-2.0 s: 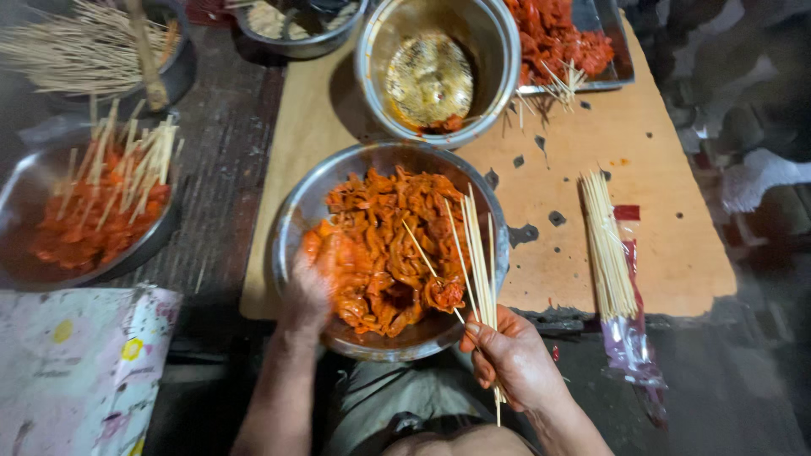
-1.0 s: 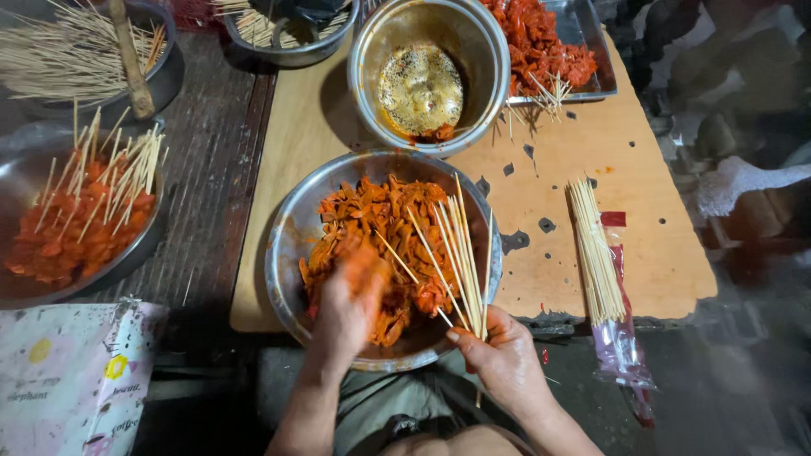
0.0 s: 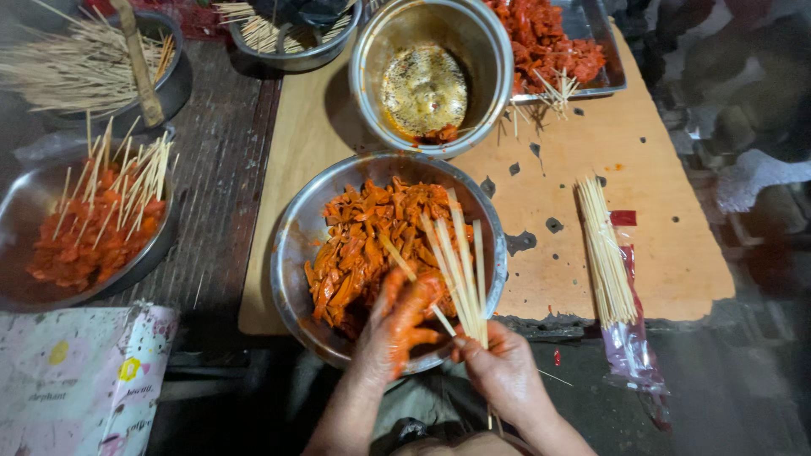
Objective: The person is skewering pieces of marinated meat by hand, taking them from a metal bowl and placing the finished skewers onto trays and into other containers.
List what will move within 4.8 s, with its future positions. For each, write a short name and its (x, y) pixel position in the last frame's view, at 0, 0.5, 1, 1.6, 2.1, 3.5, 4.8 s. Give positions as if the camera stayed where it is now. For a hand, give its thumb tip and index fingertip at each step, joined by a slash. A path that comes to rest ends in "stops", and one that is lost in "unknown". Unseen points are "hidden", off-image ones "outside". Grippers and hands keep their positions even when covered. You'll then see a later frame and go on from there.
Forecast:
bunch of bare bamboo skewers: (465, 281) (482, 285) (466, 292) (461, 298) (451, 300) (457, 291) (478, 280)
bamboo skewer with marinated meat: (426, 295) (440, 291) (423, 302) (423, 312) (418, 317) (421, 307) (439, 294)
left hand: (416, 290)/(410, 264) (359, 299)/(345, 289) (355, 266)/(358, 247) (364, 272)/(369, 250) (364, 292)/(367, 284) (317, 258)/(322, 244) (314, 265)/(317, 242)
right hand: (459, 340)/(454, 344) (478, 337)/(471, 336) (463, 348)/(458, 352) (465, 358)/(457, 352) (460, 360)/(450, 358) (462, 350)/(456, 349) (479, 340)/(474, 336)

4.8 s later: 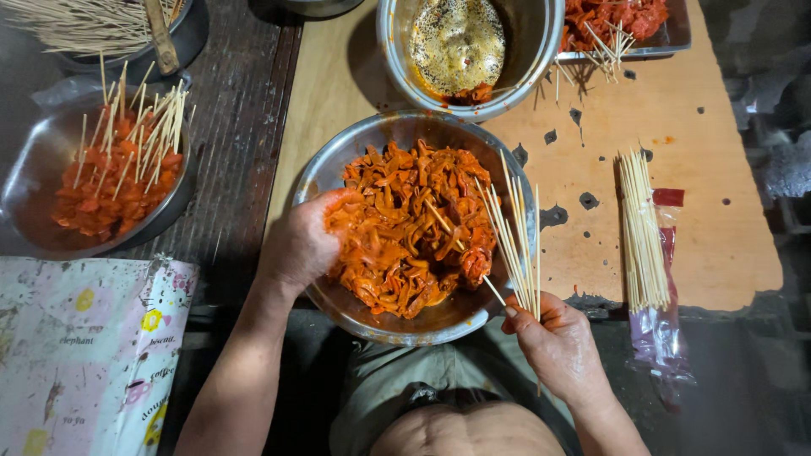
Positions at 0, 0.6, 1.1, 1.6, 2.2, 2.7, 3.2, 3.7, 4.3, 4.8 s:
bunch of bare bamboo skewers: (518, 253) (516, 252) (506, 259) (514, 257) (532, 256) (526, 259) (525, 259) (574, 253) (562, 246) (574, 249)
bamboo skewer with marinated meat: (474, 263) (474, 265) (467, 274) (472, 273) (487, 266) (481, 269) (479, 270) (523, 252) (514, 246) (522, 251)
left hand: (345, 222)/(350, 198) (354, 234)/(367, 226) (370, 248)/(373, 248) (387, 263)/(388, 265) (357, 243)/(367, 239) (328, 232)/(334, 223) (390, 242)/(380, 233) (448, 230)/(454, 220) (364, 226)/(365, 210) (453, 175)/(458, 166)
right hand: (513, 316)/(507, 311) (512, 315)/(506, 312) (505, 324)/(501, 327) (510, 322)/(506, 325) (523, 317)/(517, 312) (518, 320)/(513, 323) (518, 319)/(510, 316) (557, 306)/(547, 303) (543, 300)/(537, 302) (553, 308)/(545, 303)

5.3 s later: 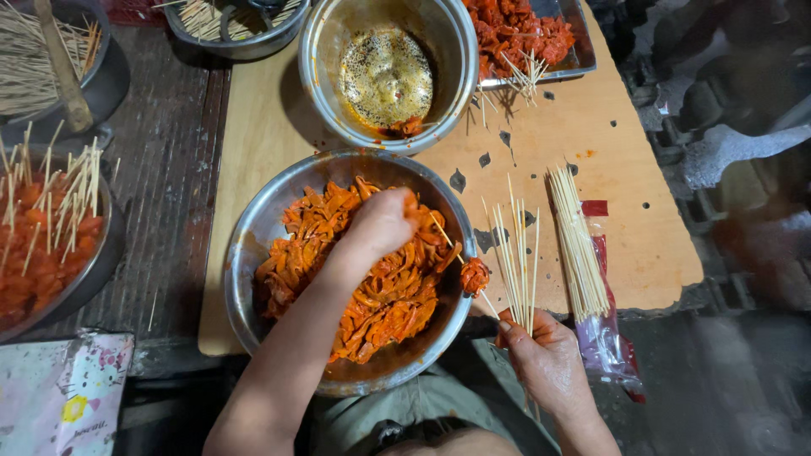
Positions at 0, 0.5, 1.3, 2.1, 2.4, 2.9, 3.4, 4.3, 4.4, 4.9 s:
bunch of bare bamboo skewers: (518, 269) (490, 277) (464, 280) (449, 276) (449, 278) (444, 280) (448, 292) (504, 267) (534, 259) (538, 261)
bamboo skewer with marinated meat: (474, 276) (447, 288) (419, 298) (403, 283) (401, 284) (398, 289) (404, 304) (452, 276) (479, 264) (484, 266)
curled piece of marinated meat: (411, 205) (379, 226) (357, 240) (369, 246) hidden hidden hidden (438, 266) (468, 253) (473, 255)
left hand: (407, 218)/(408, 206) (382, 216)/(387, 199) (350, 213)/(358, 208) (349, 234)/(360, 223) (360, 270)/(377, 284) (345, 247)/(352, 224) (343, 255)/(353, 225) (376, 248)/(376, 212) (396, 234)/(403, 213) (430, 234)/(436, 216)
right hand: (507, 326)/(500, 323) (485, 338)/(477, 331) (462, 344)/(455, 341) (442, 330)/(433, 330) (439, 335)/(432, 331) (433, 340)/(426, 338) (446, 355)/(438, 351) (498, 333)/(488, 326) (521, 320)/(510, 316) (522, 320)/(514, 316)

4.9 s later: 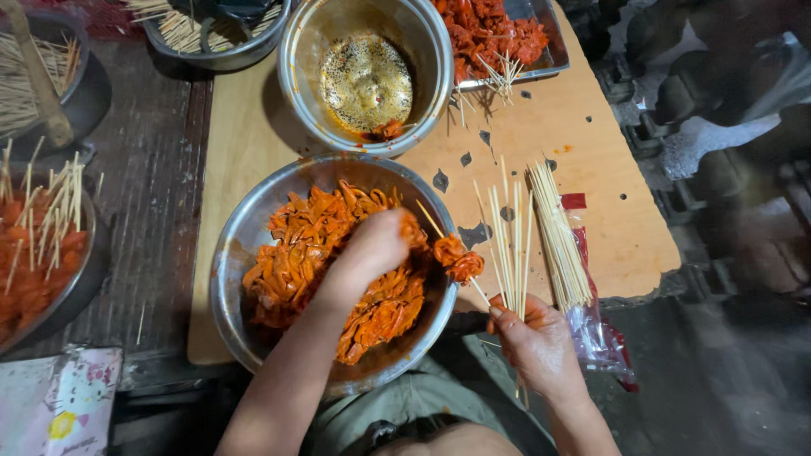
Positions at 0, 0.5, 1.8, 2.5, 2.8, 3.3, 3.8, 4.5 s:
bunch of bare bamboo skewers: (512, 253) (470, 284) (463, 285) (504, 251) (504, 251) (510, 252) (493, 257) (489, 254)
bamboo skewer with marinated meat: (460, 261) (419, 293) (414, 293) (453, 255) (454, 255) (459, 258) (443, 263) (439, 263)
curled piece of marinated meat: (449, 251) (406, 285) (403, 287) (443, 247) (444, 247) (449, 250) (433, 255) (429, 255)
left hand: (406, 232)/(412, 214) (339, 221)/(342, 211) (328, 260)/(338, 269) (367, 244)/(375, 240) (319, 291)/(322, 281) (337, 229)/(339, 231) (345, 259)/(348, 257) (346, 232)/(350, 232)
right hand: (499, 313)/(492, 309) (465, 343)/(461, 343) (468, 340)/(460, 334) (495, 305)/(487, 304) (494, 306)/(489, 308) (498, 308)/(492, 308) (485, 313)/(481, 311) (480, 311)/(474, 310)

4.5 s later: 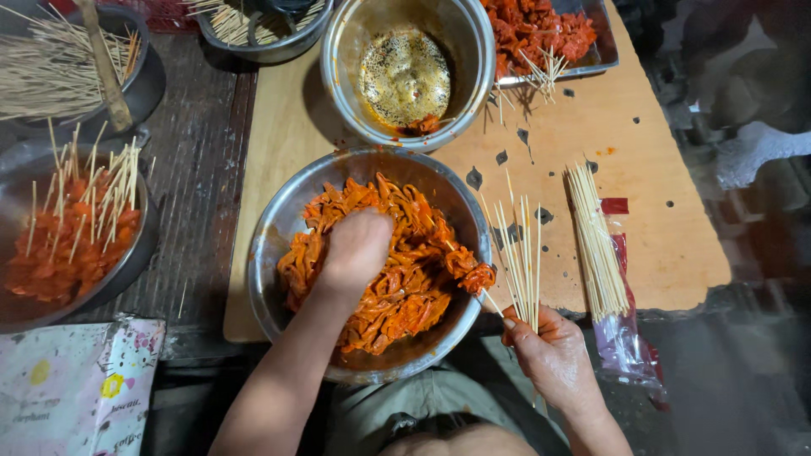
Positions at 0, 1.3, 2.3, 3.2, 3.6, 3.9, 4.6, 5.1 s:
bunch of bare bamboo skewers: (522, 266) (528, 260) (530, 254) (535, 255) (514, 262) (512, 264) (486, 272) (462, 282)
bamboo skewer with marinated meat: (469, 271) (475, 262) (472, 257) (478, 255) (462, 267) (459, 269) (433, 284) (412, 306)
curled piece of marinated meat: (459, 262) (464, 253) (462, 249) (470, 247) (452, 259) (449, 261) (420, 276) (399, 299)
left hand: (375, 232)/(378, 232) (366, 250)/(374, 241) (378, 260)/(376, 251) (352, 257)/(360, 245) (389, 306)/(389, 306) (370, 307)/(369, 311) (339, 245)/(345, 227) (333, 248)/(336, 231)
right hand: (510, 324)/(503, 322) (514, 312)/(508, 314) (515, 311)/(507, 306) (523, 309)/(513, 306) (503, 316)/(497, 312) (502, 319)/(495, 315) (483, 329)/(475, 327) (467, 345)/(462, 351)

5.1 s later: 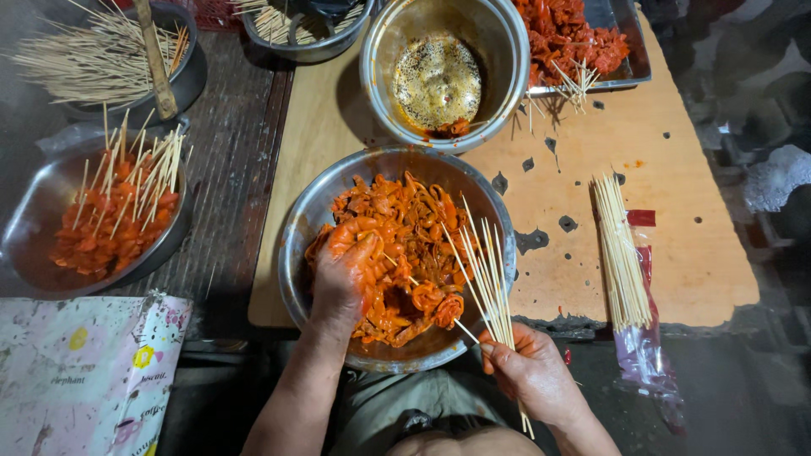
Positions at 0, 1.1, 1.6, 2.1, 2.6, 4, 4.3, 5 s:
bunch of bare bamboo skewers: (490, 285) (481, 280) (477, 270) (474, 270) (498, 268) (501, 284) (500, 285) (485, 291)
bamboo skewer with marinated meat: (438, 304) (429, 298) (428, 291) (425, 289) (443, 279) (444, 281) (443, 279) (437, 283)
curled piece of marinated meat: (426, 296) (416, 289) (415, 282) (414, 280) (432, 270) hidden hidden hidden
strip of marinated meat: (359, 241) (366, 246) (380, 250) (375, 255) (403, 253) (374, 240) (380, 246) (376, 248)
left hand: (369, 239)/(373, 224) (371, 240)/(383, 231) (376, 258)/(395, 239) (373, 242)/(380, 229) (388, 249)/(408, 243) (380, 234)/(373, 213) (383, 246)/(386, 227) (388, 251)/(384, 236)
right hand: (491, 348)/(485, 353) (482, 343)/(470, 335) (481, 330)/(470, 328) (476, 328)/(470, 330) (490, 327)/(481, 321) (486, 335)/(480, 323) (486, 332)/(480, 323) (480, 334)/(476, 327)

